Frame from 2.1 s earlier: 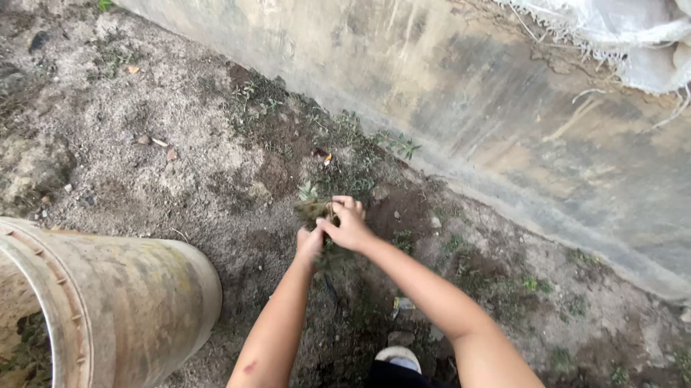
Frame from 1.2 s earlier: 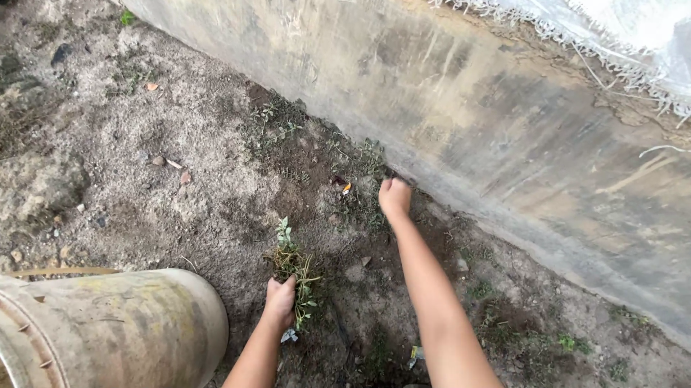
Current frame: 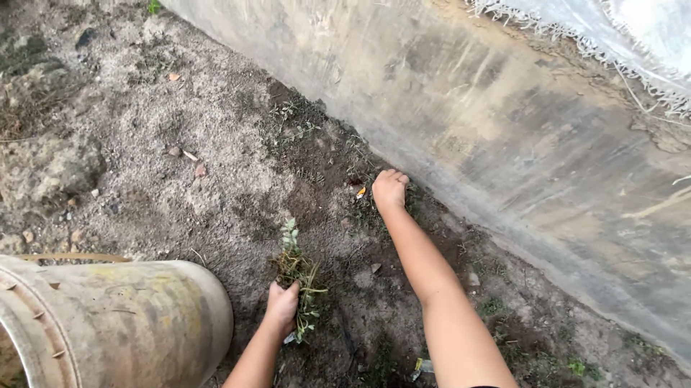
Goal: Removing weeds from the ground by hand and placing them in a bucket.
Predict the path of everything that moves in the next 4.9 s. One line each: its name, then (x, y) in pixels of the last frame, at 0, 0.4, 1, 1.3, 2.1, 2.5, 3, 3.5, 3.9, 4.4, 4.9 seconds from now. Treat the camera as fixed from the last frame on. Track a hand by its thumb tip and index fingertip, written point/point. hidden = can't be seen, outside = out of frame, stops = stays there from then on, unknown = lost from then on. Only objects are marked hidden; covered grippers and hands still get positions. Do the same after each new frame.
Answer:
dirty beige plastic bucket: (108, 323) (108, 323) (108, 323) (108, 323) (108, 323) (108, 323) (108, 323) (244, 375) outside outside outside
bunch of leafy weeds: (296, 273) (296, 276) (277, 272) (283, 269) (310, 329) outside outside hidden hidden hidden hidden
small leafy weed sprig: hidden hidden (364, 205) (383, 201) (399, 349) outside hidden hidden hidden hidden hidden
left hand: (299, 280)/(296, 274) (298, 284)/(300, 277) (281, 278)/(282, 269) (287, 275)/(288, 268) (311, 336)/(307, 318) outside outside outside outside unknown
right hand: (383, 180)/(391, 176) (386, 205)/(392, 211) (360, 221)/(366, 202) (379, 217)/(381, 208) (380, 337)/(379, 337) outside outside outside outside unknown

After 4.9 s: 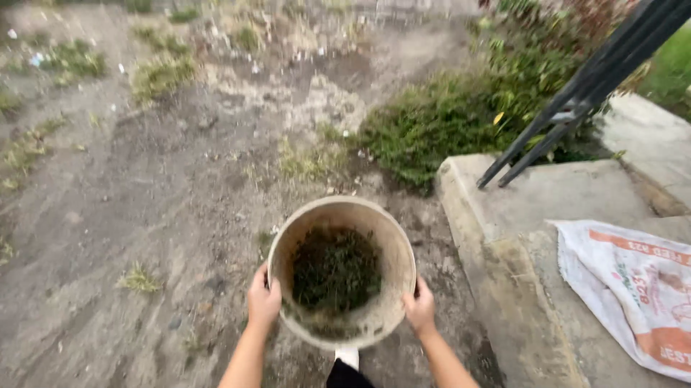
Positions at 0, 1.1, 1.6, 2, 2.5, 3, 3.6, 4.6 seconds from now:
dirty beige plastic bucket: (341, 273) (214, 246) (190, 253) (213, 265) (225, 210) (290, 152) stops
left hand: (275, 284)/(269, 268) (69, 214)/(72, 197) (65, 193)/(70, 180) (150, 208)/(151, 200) (208, 160)/(203, 158) (420, 185)/(423, 177) (389, 218)/(391, 218) (385, 213)/(386, 212)
right hand: (405, 298)/(408, 275) (216, 248)/(231, 230) (180, 252)/(197, 237) (236, 259)/(247, 248) (291, 193)/(304, 189) (411, 239)/(414, 244) (401, 239)/(402, 235) (400, 247)/(401, 249)

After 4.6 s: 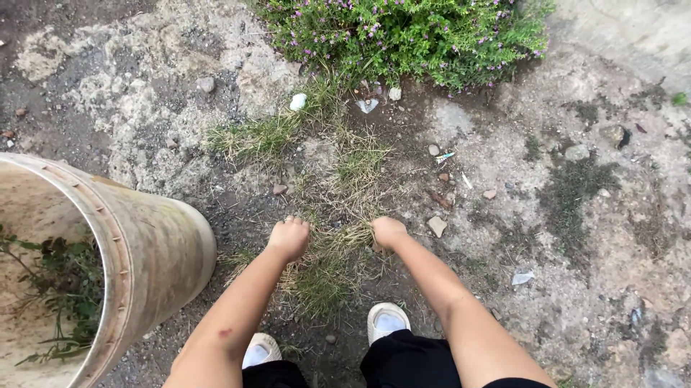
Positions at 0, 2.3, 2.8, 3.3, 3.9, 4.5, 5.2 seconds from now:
dirty beige plastic bucket: (92, 269) outside hidden hidden hidden hidden outside
right hand: (373, 237)/(376, 233) outside unknown

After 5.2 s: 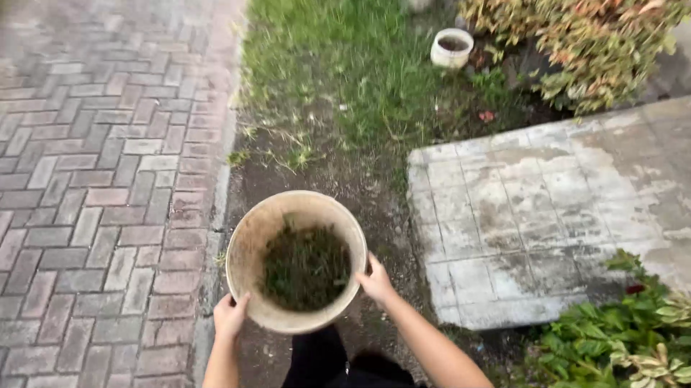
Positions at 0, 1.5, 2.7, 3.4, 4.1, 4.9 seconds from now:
dirty beige plastic bucket: (297, 262) (306, 175) stops
long thin string: hidden hidden (350, 298) (347, 279) (344, 251) (343, 227)
left hand: (249, 298)/(246, 298) (262, 200)/(270, 205) (325, 251)/(326, 249) (349, 244)/(350, 257) (332, 213)/(346, 222) (311, 176)/(318, 187)
right hand: (358, 280)/(365, 254) (347, 200)/(349, 200) (351, 255)/(353, 257) (354, 248)/(349, 253) (332, 203)/(346, 182) (346, 232)/(351, 237)

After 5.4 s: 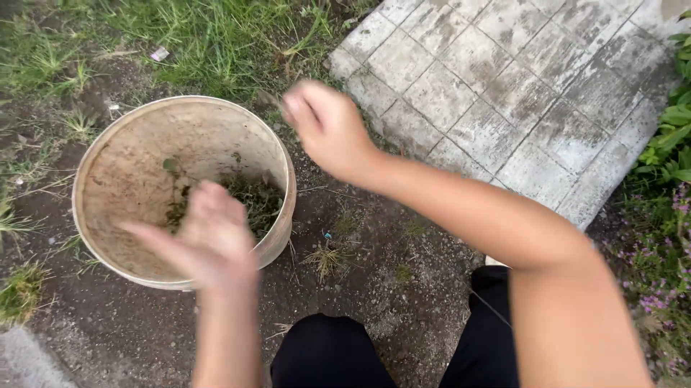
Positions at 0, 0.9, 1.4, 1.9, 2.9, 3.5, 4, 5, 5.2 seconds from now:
left hand: (148, 216)/(202, 181) (23, 76)/(95, 117) (199, 134)/(203, 169) (320, 261)/(292, 238) (187, 145)/(101, 113) (63, 178)/(138, 215) (121, 57)/(39, 9) outside/(1, 24) (243, 178)/(199, 102)
right hand: (290, 103)/(293, 118) (308, 231)/(331, 156) (344, 256)/(337, 272) (293, 138)/(298, 173) (329, 197)/(341, 237) (194, 102)/(216, 131) (320, 219)/(330, 258) (279, 242)/(294, 265) outside/(251, 63)

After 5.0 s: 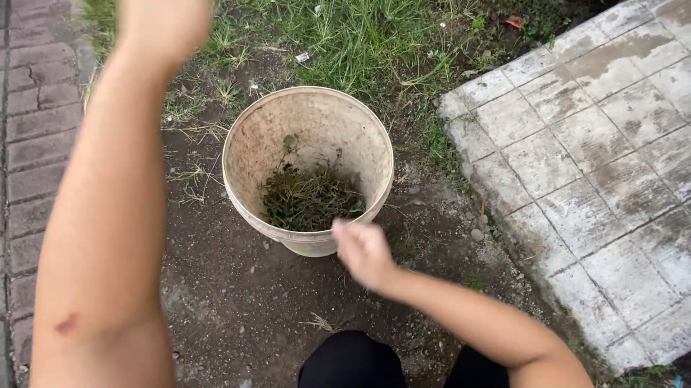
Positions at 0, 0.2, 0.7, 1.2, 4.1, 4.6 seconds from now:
left hand: outside/(195, 11) (332, 167)/(312, 98) (290, 158)/(274, 142) (350, 232)/(367, 206) unknown
right hand: (336, 233)/(342, 258) (376, 22)/(369, 75) (362, 152)/(379, 148) (384, 121)/(359, 122) unknown

